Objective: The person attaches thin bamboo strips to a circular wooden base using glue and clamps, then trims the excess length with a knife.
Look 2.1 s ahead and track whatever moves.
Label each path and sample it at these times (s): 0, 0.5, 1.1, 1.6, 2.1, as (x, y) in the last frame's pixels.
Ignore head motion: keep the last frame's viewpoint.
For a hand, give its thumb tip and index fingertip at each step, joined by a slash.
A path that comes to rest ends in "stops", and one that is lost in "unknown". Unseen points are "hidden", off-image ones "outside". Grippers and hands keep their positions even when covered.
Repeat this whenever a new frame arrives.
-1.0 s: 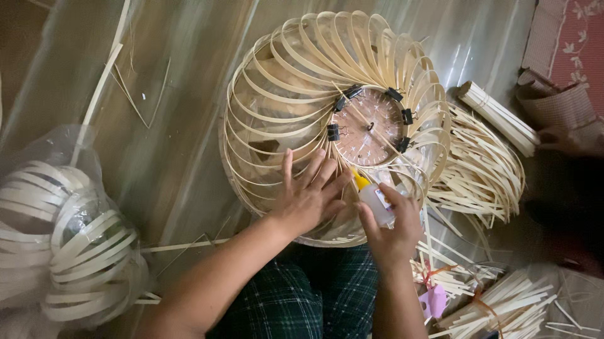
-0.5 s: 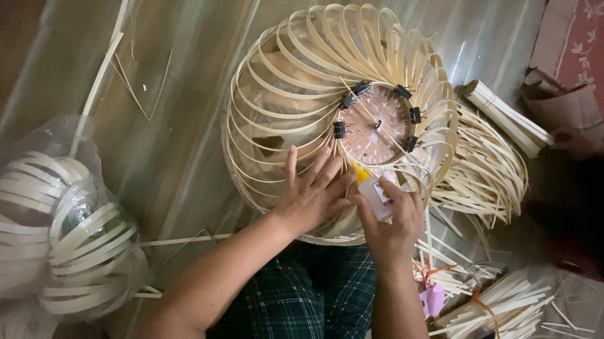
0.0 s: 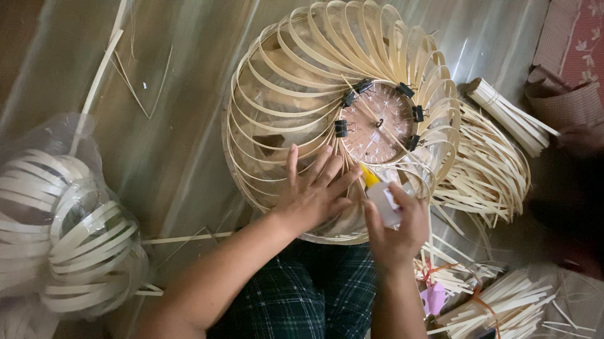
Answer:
small glue bottle with yellow nozzle: (381, 199) (382, 199) (414, 148) (397, 117) (397, 117)
right hand: (364, 200)/(391, 186) (367, 200)/(393, 187) (396, 158)/(423, 144) (401, 137)/(433, 118) (410, 149)/(429, 160)

